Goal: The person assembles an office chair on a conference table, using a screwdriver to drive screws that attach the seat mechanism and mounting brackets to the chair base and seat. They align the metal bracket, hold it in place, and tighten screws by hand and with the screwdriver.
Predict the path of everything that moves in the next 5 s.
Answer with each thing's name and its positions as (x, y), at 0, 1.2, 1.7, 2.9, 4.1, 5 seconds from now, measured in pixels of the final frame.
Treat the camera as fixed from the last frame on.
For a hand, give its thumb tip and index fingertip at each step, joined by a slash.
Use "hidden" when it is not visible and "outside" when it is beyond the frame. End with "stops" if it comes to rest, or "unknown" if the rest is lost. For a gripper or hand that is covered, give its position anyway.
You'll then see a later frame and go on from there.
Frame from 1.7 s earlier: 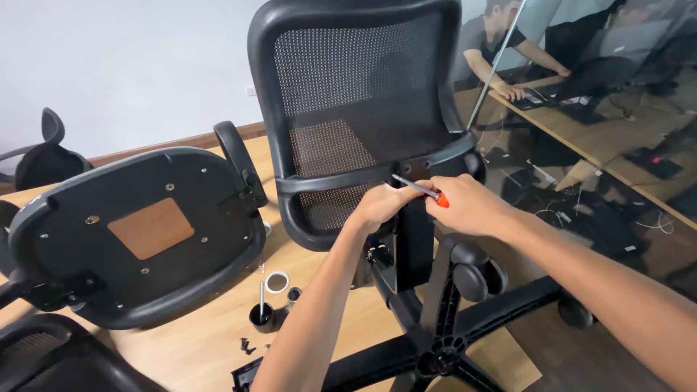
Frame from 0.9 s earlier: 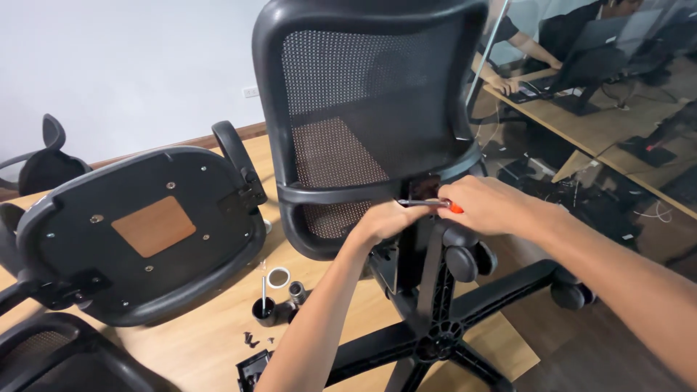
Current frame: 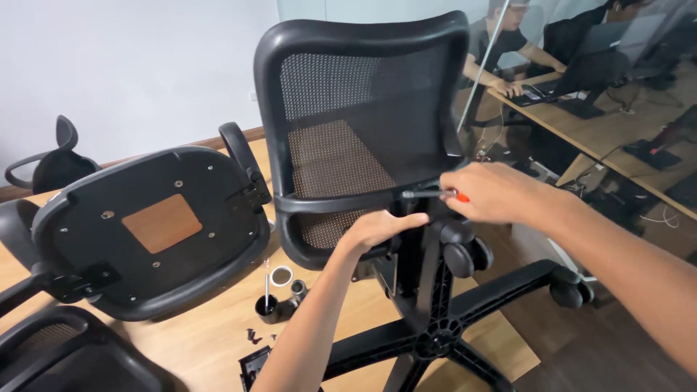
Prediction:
black mesh chair backrest: (365, 136) (202, 169) (145, 240) (143, 255) (275, 128) (350, 149)
blue and orange screwdriver: (456, 196) (287, 249) (269, 309) (273, 340) (375, 152) (408, 198)
left hand: (425, 220)/(413, 216) (279, 241)/(290, 244) (236, 292)/(230, 289) (237, 298)/(237, 300) (337, 156)/(331, 169) (372, 184)/(366, 193)
right hand: (449, 199)/(454, 195) (282, 266)/(285, 257) (264, 336)/(261, 332) (277, 343)/(277, 346) (345, 158)/(346, 152) (384, 188)/(394, 184)

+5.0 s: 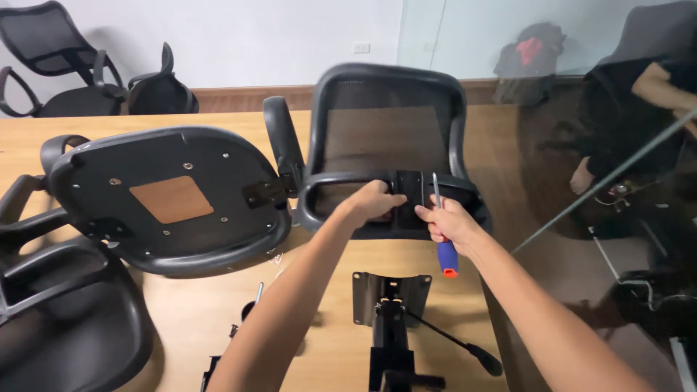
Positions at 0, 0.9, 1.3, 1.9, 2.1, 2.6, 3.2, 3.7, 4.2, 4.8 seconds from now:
black mesh chair backrest: (390, 147) (386, 189) (388, 191) (388, 194) stops
blue and orange screwdriver: (443, 232) (424, 242) (426, 242) (437, 240) (438, 239) (434, 219) (487, 263) (476, 326) (474, 266) (443, 255)
black L-shaped metal bracket: (393, 368) (393, 368) (393, 368) (393, 368) (393, 368) (393, 368) (424, 338) (434, 345) (435, 266) (402, 198)
left hand: (407, 197)/(397, 203) (388, 224)/(382, 221) (387, 226)/(378, 221) (381, 234)/(382, 232) (379, 230)/(383, 224) (392, 218)/(413, 225) (428, 323)/(439, 302) (423, 348)/(422, 330) (421, 284)/(406, 277) (396, 222)/(399, 218)
right hand: (416, 208)/(432, 208) (400, 230)/(408, 232) (401, 230)/(412, 236) (412, 224)/(412, 228) (410, 223)/(411, 227) (401, 210)/(403, 218) (457, 239)/(444, 249) (442, 327)/(434, 304) (474, 212)/(465, 235) (414, 223)/(419, 228)

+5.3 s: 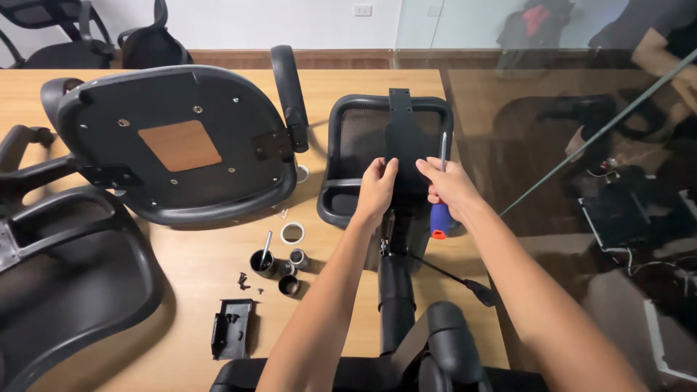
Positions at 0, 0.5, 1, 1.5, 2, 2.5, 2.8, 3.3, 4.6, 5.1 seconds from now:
blue and orange screwdriver: (441, 193) (438, 194) (441, 233) (412, 259) (415, 269) (408, 266) stops
black L-shaped metal bracket: (405, 152) (402, 158) (404, 165) (405, 176) stops
left hand: (395, 159)/(396, 167) (390, 157)/(391, 172) (376, 237)/(374, 236) (378, 251)/(377, 249) (379, 261)/(378, 257) (378, 262)/(379, 256) (378, 263)/(378, 256) (377, 262)/(378, 252) (374, 231)/(374, 234) (379, 237)/(378, 239)
right hand: (419, 162)/(422, 159) (418, 162)/(414, 164) (413, 203)/(421, 212) (382, 252)/(393, 259) (386, 267)/(400, 273) (388, 268)/(402, 276) (388, 265)/(400, 274) (386, 265)/(401, 273) (385, 253)/(391, 267) (381, 256)/(388, 248)

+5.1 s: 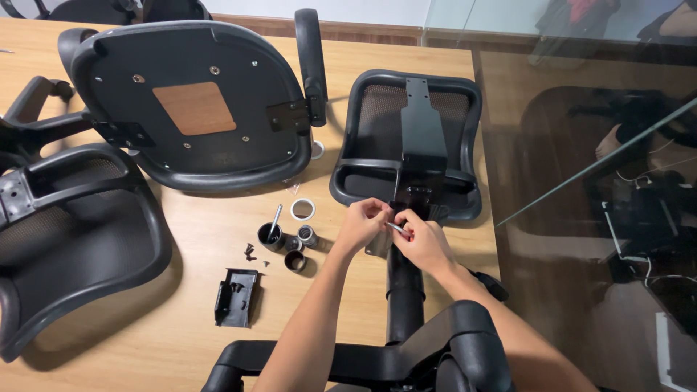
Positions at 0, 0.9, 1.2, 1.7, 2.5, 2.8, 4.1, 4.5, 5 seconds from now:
blue and orange screwdriver: (416, 237) (415, 238) (414, 237) (407, 237) (325, 261) (312, 272) (339, 243) (418, 243) (456, 258)
left hand: (390, 211)/(389, 213) (388, 211)/(388, 215) (387, 211)/(387, 215) (378, 222)/(376, 223) (282, 243)/(285, 246) (245, 281)/(251, 282) (302, 220)/(300, 219) (391, 219)/(389, 219) (395, 232)/(401, 229)
right hand: (390, 229)/(398, 222) (395, 230)/(394, 214) (395, 230)/(395, 215) (389, 229)/(388, 220) (307, 270)/(309, 265) (291, 288)/(292, 281) (314, 238)/(315, 238) (398, 232)/(397, 231) (432, 236)/(442, 231)

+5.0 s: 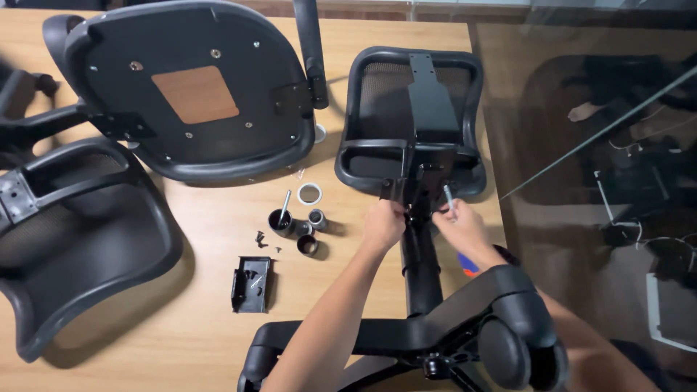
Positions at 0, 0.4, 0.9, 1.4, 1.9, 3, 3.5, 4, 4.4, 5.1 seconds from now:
blue and orange screwdriver: (460, 236) (440, 232) (437, 220) (435, 219) (435, 219) (433, 215) (436, 222) (454, 234) stops
black L-shaped metal bracket: (435, 131) (435, 131) (435, 131) (435, 131) (435, 131) (429, 128) (433, 127) (426, 129) (429, 129) (416, 132)
left hand: (398, 214)/(403, 210) (400, 218)/(402, 211) (399, 205)/(401, 198) (401, 206)/(398, 197) (395, 202)/(392, 191) (421, 177)/(415, 154) (430, 183)/(424, 159) (429, 170)/(421, 147) (431, 168)/(428, 148) (423, 163)/(424, 147)
right hand: (436, 216)/(445, 210) (409, 218)/(435, 216) (403, 209)/(436, 208) (402, 206)/(437, 207) (398, 206)/(429, 203) (394, 210)/(430, 205) (397, 210)/(434, 199) (423, 214)/(425, 225) (427, 209)/(429, 221) (436, 208)/(432, 213)

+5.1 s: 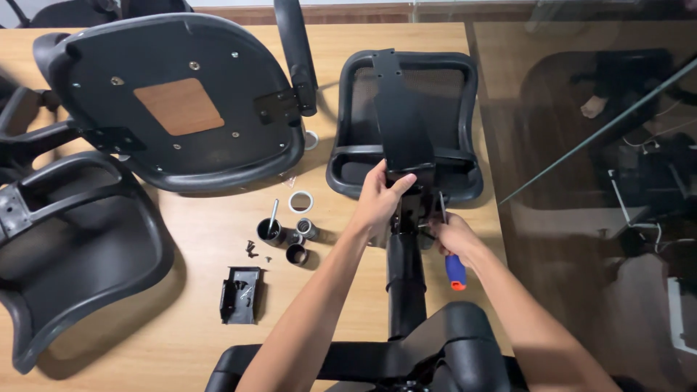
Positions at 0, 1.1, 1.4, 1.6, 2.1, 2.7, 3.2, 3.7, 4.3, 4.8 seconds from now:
blue and orange screwdriver: (450, 246) (464, 248) (463, 244) (463, 238) (448, 241) (434, 252) (427, 253) (420, 253) (418, 255) (415, 256)
black L-shaped metal bracket: (406, 145) (405, 173) (405, 189) (392, 188) (349, 193) (348, 191) (343, 191) (342, 190) (335, 196) (338, 197)
silver pivot pin: hidden (430, 230) (432, 226) (432, 217) (414, 221) (396, 221) (389, 228) (384, 234) (381, 237) (375, 241)
left hand: (414, 176)/(415, 160) (411, 173)/(412, 160) (412, 186)/(415, 170) (394, 184)/(396, 170) (350, 191)/(352, 183) (349, 206)/(350, 197) (344, 208)/(343, 198) (346, 207)/(343, 197) (338, 210)/(336, 200) (340, 208)/(328, 201)
right hand: (431, 220)/(428, 225) (443, 214)/(440, 231) (446, 212)/(446, 231) (444, 206)/(449, 225) (427, 208)/(433, 228) (407, 219)/(414, 235) (400, 227)/(407, 237) (393, 232)/(405, 241) (392, 234)/(401, 247) (385, 239)/(391, 242)

